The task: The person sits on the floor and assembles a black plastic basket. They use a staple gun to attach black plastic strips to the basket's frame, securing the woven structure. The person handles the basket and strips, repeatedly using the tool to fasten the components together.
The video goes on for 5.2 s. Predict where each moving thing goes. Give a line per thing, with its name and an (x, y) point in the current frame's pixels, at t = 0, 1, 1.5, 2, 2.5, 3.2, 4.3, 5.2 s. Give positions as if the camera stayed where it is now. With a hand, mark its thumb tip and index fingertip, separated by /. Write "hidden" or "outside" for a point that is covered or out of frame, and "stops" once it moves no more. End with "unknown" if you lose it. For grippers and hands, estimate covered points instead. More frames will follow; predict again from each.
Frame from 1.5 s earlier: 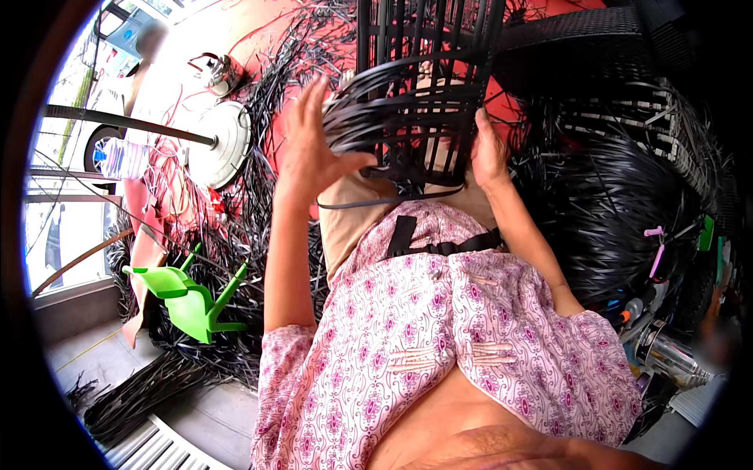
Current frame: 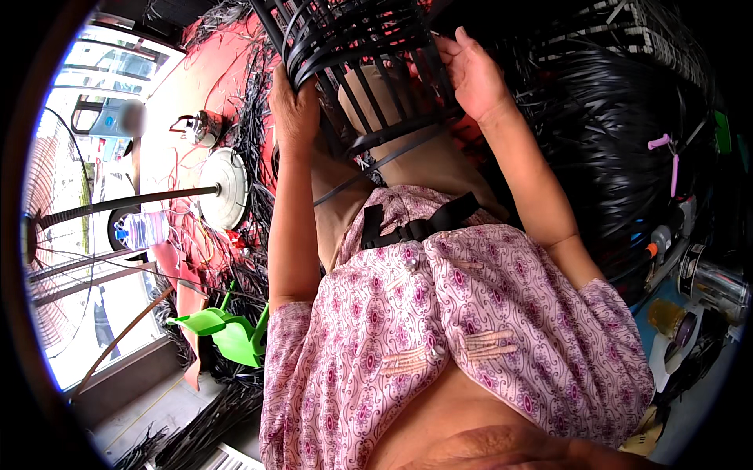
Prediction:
black woven basket frame: (365, 56) (338, 87) (332, 66) (338, 40) (347, 37) (356, 34) (267, 66) (267, 66)
bunch of black plastic strips: hidden hidden hidden hidden hidden (677, 78) (497, 66) (195, 300)
left hand: (307, 73)/(301, 62) (279, 76)/(277, 69) (271, 73)/(270, 64) (296, 128)/(274, 110) (310, 131)/(289, 109) (322, 141)/(296, 109) outside/(510, 4) (177, 407)/(183, 401)
right hand: (463, 27)/(420, 35) (400, 171)/(406, 135) (305, 217)/(307, 209) (488, 192)/(475, 172) (658, 99)/(655, 84) (683, 84)/(683, 81) (518, 94)/(535, 88) unknown

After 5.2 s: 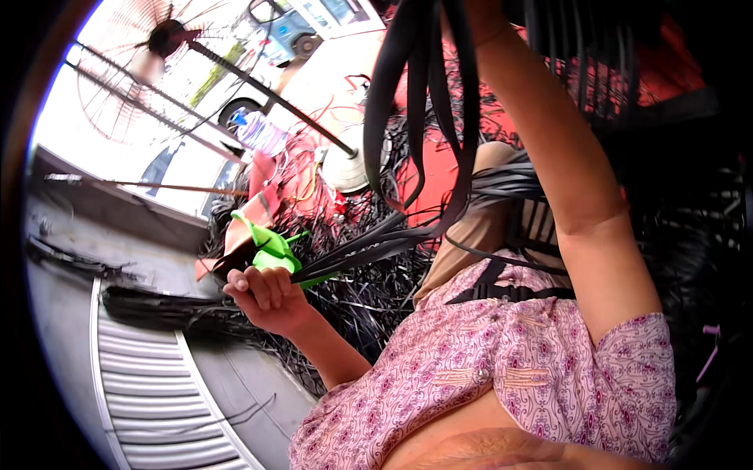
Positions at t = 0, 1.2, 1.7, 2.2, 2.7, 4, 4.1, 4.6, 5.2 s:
bunch of black plastic strips: (412, 223) (465, 211) (471, 174) (470, 168) (459, 161) (439, 180) (439, 185) (433, 181) (432, 182)
left hand: (224, 288)/(242, 289) (488, 250)/(484, 264) (463, 214)/(473, 236) (462, 216)/(474, 237) (446, 140)/(430, 103) (385, 88)/(388, 86) (377, 78)/(381, 77) (393, 68)/(397, 71) (419, 78)/(428, 81)
right hand: outside (462, 160)/(446, 159) (463, 142)/(453, 130) (465, 132)/(449, 118) (449, 161)/(435, 164) (431, 193)/(415, 196) (429, 200)/(413, 203) (423, 225)/(408, 229) (423, 234)/(411, 250)

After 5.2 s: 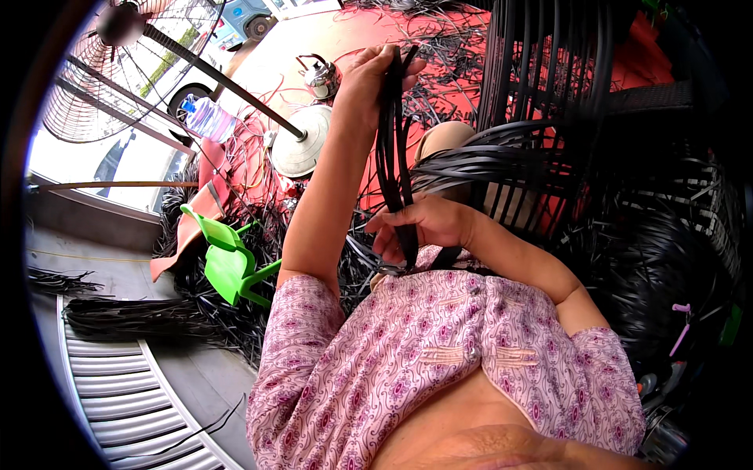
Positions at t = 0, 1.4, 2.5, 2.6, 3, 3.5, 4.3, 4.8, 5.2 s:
black woven basket frame: (541, 106) (541, 106) (541, 106) (541, 106) (541, 106) (541, 106) (525, 165) (507, 155) (537, 161)
bunch of black plastic strips: (395, 159) (397, 172) (483, 181) (485, 182) (471, 169) (506, 163) (465, 103) (446, 72) (496, 67)
left hand: (388, 47)/(397, 51) (444, 98)/(447, 81) (490, 196)/(498, 165) (470, 227)/(477, 208) (439, 192)/(448, 138) (504, 200)/(487, 152) (471, 111)/(469, 123) (454, 75)/(465, 90) (500, 76)/(497, 94)
right hand: (385, 215)/(371, 231) (400, 174)/(377, 186) (544, 95)/(498, 86) (576, 105)/(537, 95) (456, 158)/(438, 173) (484, 172)/(471, 186) (583, 199)/(554, 200) (575, 166)/(547, 176) (606, 186)/(576, 175)

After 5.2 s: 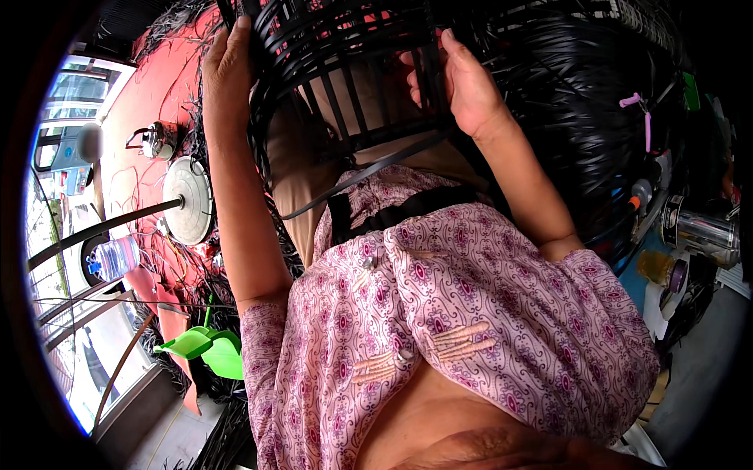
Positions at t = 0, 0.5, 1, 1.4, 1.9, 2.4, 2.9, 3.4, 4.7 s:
black woven basket frame: (347, 65) (340, 64) (330, 29) (330, 29) (330, 29) (355, 41) (354, 52) (338, 53) (328, 49)
bunch of black plastic strips: (233, 18) (192, 25) (403, 53) (408, 54) (203, 28) (384, 15) (379, 22) (384, 25) (393, 24)
gray and red staple gun: (647, 188) (647, 188) (647, 188) (647, 188) (647, 188) (652, 175) (683, 198) (555, 65) (510, 59)
left hand: (243, 22)/(256, 39) (216, 38)/(232, 42) (403, 80)/(410, 99) (408, 83)/(406, 87) (244, 62)/(234, 81) (395, 31)/(372, 42) (383, 36)/(360, 38) (383, 38)/(360, 41) (384, 43)/(368, 41)
right hand: (453, 29)/(409, 42) (453, 60)/(425, 61) (452, 76)/(432, 50) (442, 73)/(441, 75) (625, 102)/(639, 101) (641, 165)/(649, 175) (705, 199)/(711, 193) (549, 134)/(556, 123) (518, 130)/(519, 95)

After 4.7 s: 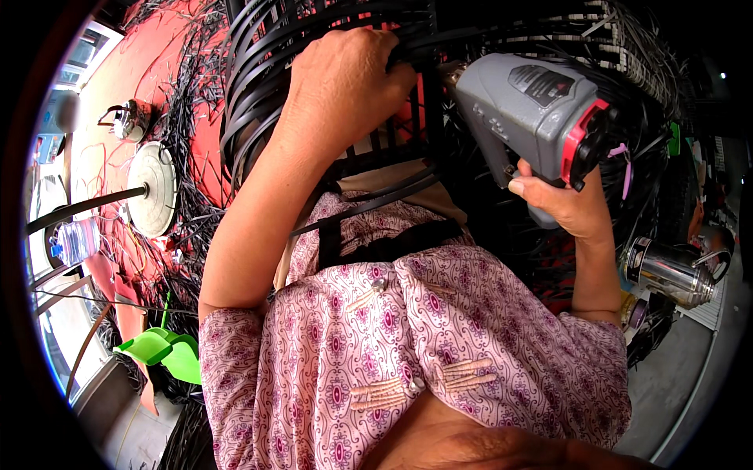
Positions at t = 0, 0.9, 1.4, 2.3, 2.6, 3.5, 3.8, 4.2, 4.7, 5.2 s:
black woven basket frame: (335, 65) (339, 42) (339, 42) (344, 59) (341, 60) (335, 64) (335, 62) (342, 66) stops
bunch of black plastic strips: (412, 49) (410, 37) (379, 19) (407, 50) (404, 59) (403, 65) (403, 64) (401, 47) (398, 48) (370, 21)
gray and red staple gun: (529, 117) (559, 124) (572, 144) (573, 145) (552, 132) (527, 123) (524, 122) (541, 125) (573, 159) (579, 164)
left hand: (398, 69)/(378, 62) (404, 56)/(385, 51) (378, 23)/(392, 43) (400, 79)/(368, 85) (394, 78)/(365, 81) (398, 78)/(369, 84) (399, 80)/(368, 84) (408, 73)/(389, 67) (390, 65)/(372, 63) (356, 32)/(380, 59)
right hand: (517, 185)/(524, 150) (539, 189)/(545, 150) (545, 195)/(555, 177) (547, 199)/(557, 152) (531, 198)/(544, 156) (531, 180)/(538, 149) (534, 171)/(534, 146) (528, 182)/(536, 151) (543, 197)/(553, 177) (547, 195)/(556, 181)

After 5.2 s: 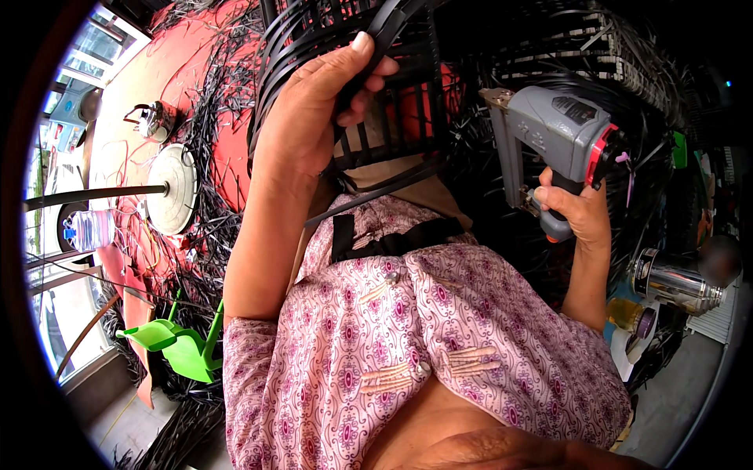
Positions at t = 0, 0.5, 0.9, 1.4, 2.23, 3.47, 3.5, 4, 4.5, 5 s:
black woven basket frame: (353, 70) (353, 70) (353, 70) (359, 82) (348, 85) (358, 81) (358, 81) (352, 84) (350, 86) (359, 83)
bunch of black plastic strips: (379, 35) (410, 52) (420, 66) (409, 57) (416, 57) (413, 53) (415, 53) (426, 70) (413, 65) (408, 61)
gray and red staple gun: (553, 141) (551, 137) (554, 140) (547, 138) (523, 133) (555, 142) (555, 143) (531, 144) (541, 140) (606, 141)
left hand: (368, 43)/(387, 67) (414, 75)/(411, 74) (414, 87)/(416, 70) (413, 83)/(407, 58) (414, 85)/(400, 56) (411, 73)/(405, 47) (414, 74)/(409, 47) (422, 94)/(416, 64) (417, 87)/(403, 57) (407, 90)/(398, 64)
right hand: (542, 190)/(550, 178) (542, 190)/(549, 170) (543, 192)/(552, 169) (538, 192)/(545, 160) (530, 184)/(533, 158) (539, 195)/(547, 158) (538, 195)/(547, 158) (530, 195)/(535, 172) (528, 191)/(541, 158) (584, 174)/(595, 160)

